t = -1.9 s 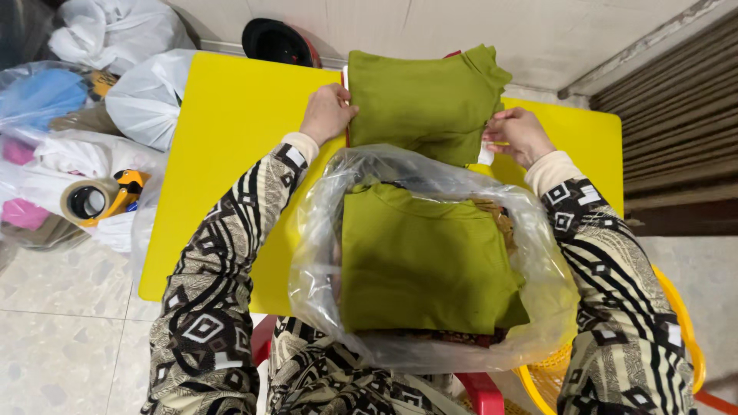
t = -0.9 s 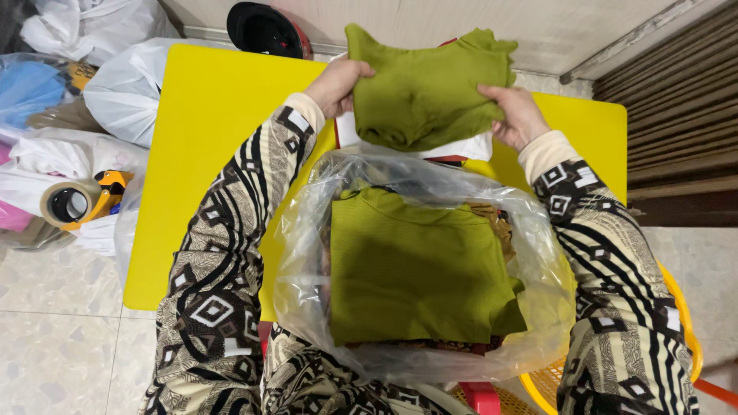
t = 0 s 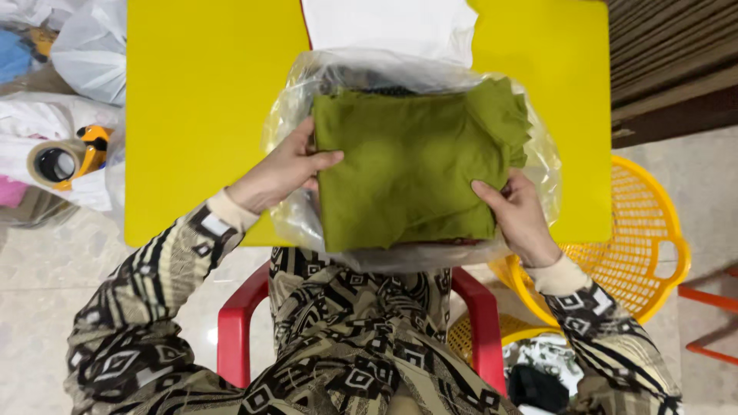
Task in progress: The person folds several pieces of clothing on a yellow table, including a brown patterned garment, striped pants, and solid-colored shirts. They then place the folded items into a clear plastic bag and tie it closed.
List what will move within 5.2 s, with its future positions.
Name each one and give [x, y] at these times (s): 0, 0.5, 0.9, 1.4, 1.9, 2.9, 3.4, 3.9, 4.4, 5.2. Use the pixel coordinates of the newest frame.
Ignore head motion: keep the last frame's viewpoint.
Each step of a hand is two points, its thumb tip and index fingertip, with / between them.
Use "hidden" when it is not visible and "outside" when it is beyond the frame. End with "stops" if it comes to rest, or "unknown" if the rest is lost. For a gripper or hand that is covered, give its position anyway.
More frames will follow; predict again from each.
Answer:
olive green folded shirt: [415, 167] [411, 159] [400, 159] [400, 157] [404, 155] [419, 167] [421, 156] [416, 159] [402, 177] [387, 211]
clear plastic bag: [413, 161] [413, 161] [413, 161] [413, 161] [419, 139] [416, 155] [413, 168] [400, 173] [356, 179] [356, 179]
left hand: [344, 154]/[338, 117] [338, 152]/[327, 96] [334, 154]/[298, 87] [381, 182]/[379, 127] [423, 88]/[429, 73] unknown
right hand: [485, 183]/[485, 165] [511, 167]/[521, 154] [413, 154]/[435, 95] [416, 157]/[422, 106] [414, 160]/[424, 107] [419, 158]/[430, 103] [414, 224]/[382, 169] [400, 218]/[380, 166] [410, 172]/[424, 119] [402, 82]/[397, 82]

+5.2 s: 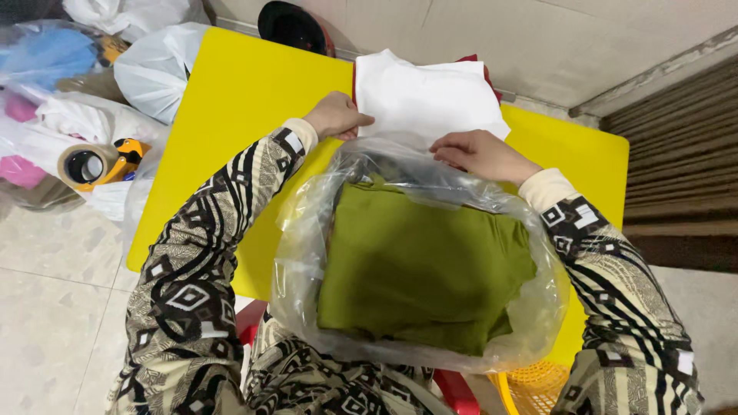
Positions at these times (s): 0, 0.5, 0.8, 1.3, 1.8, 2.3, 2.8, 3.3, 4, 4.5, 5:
white folded shirt: [427, 101] [450, 102] [450, 97] [432, 108] [473, 124] [462, 273] [448, 237] [446, 234] [445, 227] [441, 223] [441, 301]
left hand: [370, 119]/[354, 128] [399, 84]/[404, 86] [391, 84]/[398, 85] [372, 117]/[378, 112] [398, 95]/[401, 55] [383, 249]/[411, 187] [386, 201]/[395, 159] [395, 179]/[407, 132] [409, 243]/[433, 197] [411, 252]/[429, 198] [367, 100]/[368, 98]
right hand: [443, 157]/[437, 155] [420, 150]/[403, 138] [465, 126]/[426, 131] [524, 130]/[504, 129] [548, 130]/[591, 97] [548, 319]/[597, 287] [518, 272]/[561, 232] [495, 205]/[527, 158] [444, 243]/[453, 199] [445, 238]/[459, 185] [527, 140]/[524, 138]

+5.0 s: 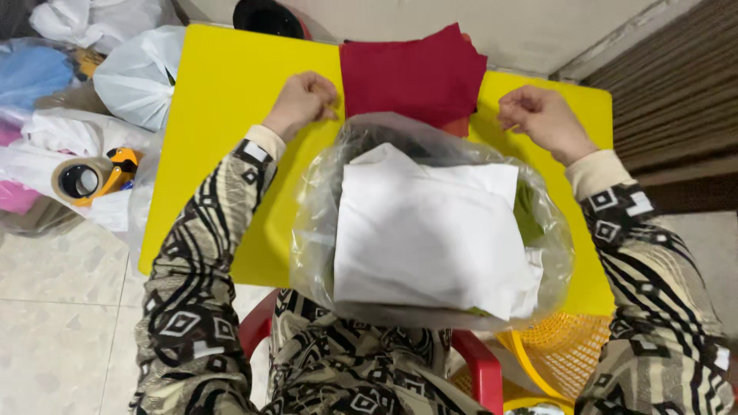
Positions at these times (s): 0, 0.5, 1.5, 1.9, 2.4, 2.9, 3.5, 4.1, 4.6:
maroon folded shirt: [409, 78] [412, 84] [441, 80] [428, 92] [425, 87] [526, 155] [457, 212] [430, 209] [430, 208]
left hand: [334, 91]/[335, 88] [355, 101]/[343, 101] [388, 61]/[396, 59] [369, 82]/[372, 82] [373, 74]/[380, 69] [419, 151]/[438, 92] [379, 171]/[374, 153] [377, 148]/[362, 140] [400, 187]/[405, 151]
right hand: [503, 111]/[500, 109] [480, 112]/[486, 115] [483, 108]/[426, 116] [522, 100]/[481, 95] [474, 104]/[480, 106] [597, 184]/[606, 149] [502, 255]/[507, 229] [467, 193]/[474, 157] [437, 214]/[466, 155]

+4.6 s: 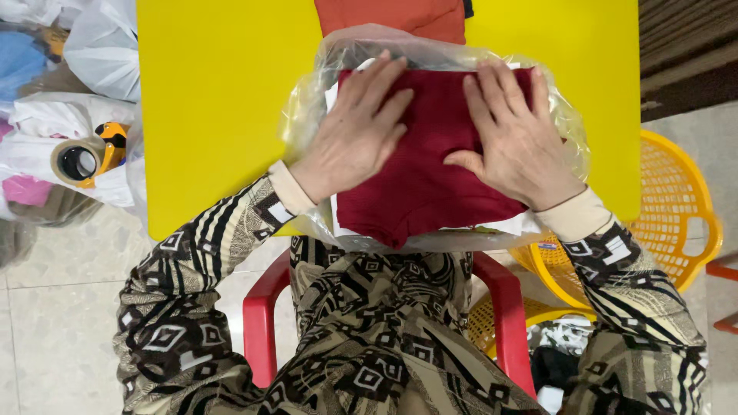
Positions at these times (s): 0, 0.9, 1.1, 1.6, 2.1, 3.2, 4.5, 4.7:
maroon folded shirt: [432, 152] [437, 161] [433, 165] [398, 225] stops
rust orange folded shirt: [390, 14] [390, 14] [390, 14] [398, 9] [402, 18] [431, 8] [439, 140] [439, 141]
left hand: [399, 132]/[402, 87] [403, 196]/[413, 116] [396, 207]/[406, 132] [328, 38]/[321, 28] [338, 48]/[330, 50] outside [353, 126]/[334, 59] [357, 126]/[360, 69]
right hand: [444, 160]/[475, 85] [445, 198]/[455, 131] [447, 213]/[450, 142] [505, 33]/[500, 26] [474, 47]/[483, 50] outside [511, 173]/[555, 114] [503, 177]/[523, 121]

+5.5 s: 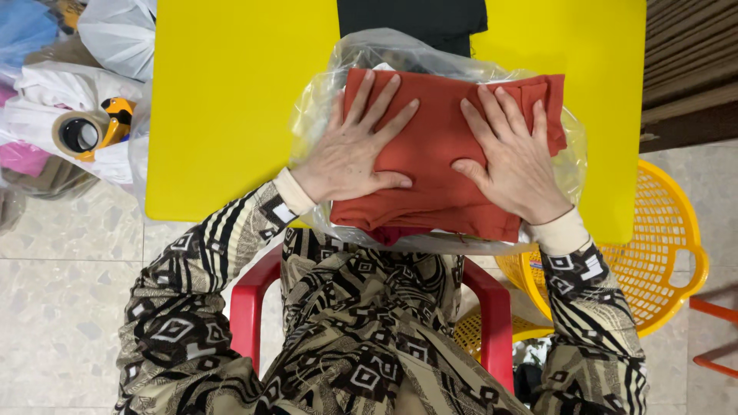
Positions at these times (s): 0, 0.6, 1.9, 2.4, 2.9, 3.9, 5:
rust orange folded shirt: [441, 152] [446, 156] [372, 137] stops
black folded shirt: [409, 17] [409, 17] [426, 5] [428, 3] outside [492, 140] [447, 116]
clear plastic bag: [438, 143] [438, 143] [438, 143] [438, 143] [438, 143] [438, 143] [423, 121]
left hand: [410, 187]/[415, 104] [394, 225]/[401, 127] [383, 9]/[369, 0] outside/[382, 9] outside [391, 130]/[381, 82] [438, 155]/[450, 92]
right hand: [452, 167]/[468, 104] [463, 203]/[486, 137] [481, 25]/[490, 25] [472, 29]/[480, 30] outside [547, 179]/[563, 141] [470, 147]/[491, 95]

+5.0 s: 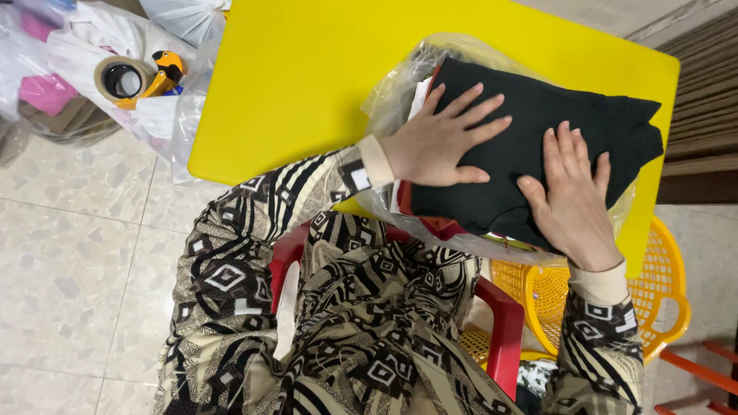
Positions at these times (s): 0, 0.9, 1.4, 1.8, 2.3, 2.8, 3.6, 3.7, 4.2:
black folded shirt: [525, 150] [565, 146] [565, 146] [565, 146] [565, 146] [565, 146] [556, 179] [554, 176] [548, 175]
clear plastic bag: [496, 150] [512, 142] [512, 142] [531, 149] [535, 158] [599, 148] [585, 158] [597, 158] [588, 171]
left hand: [486, 182]/[508, 121] [385, 157]/[396, 119] [384, 146]/[395, 117] [454, 89]/[436, 98] [448, 48]/[445, 46] [536, 68]/[547, 27] [587, 225]/[640, 172] [587, 222]/[638, 168] [578, 217]/[630, 158]
right hand: [519, 178]/[549, 130] [405, 215]/[392, 180] [393, 231]/[392, 185] unknown

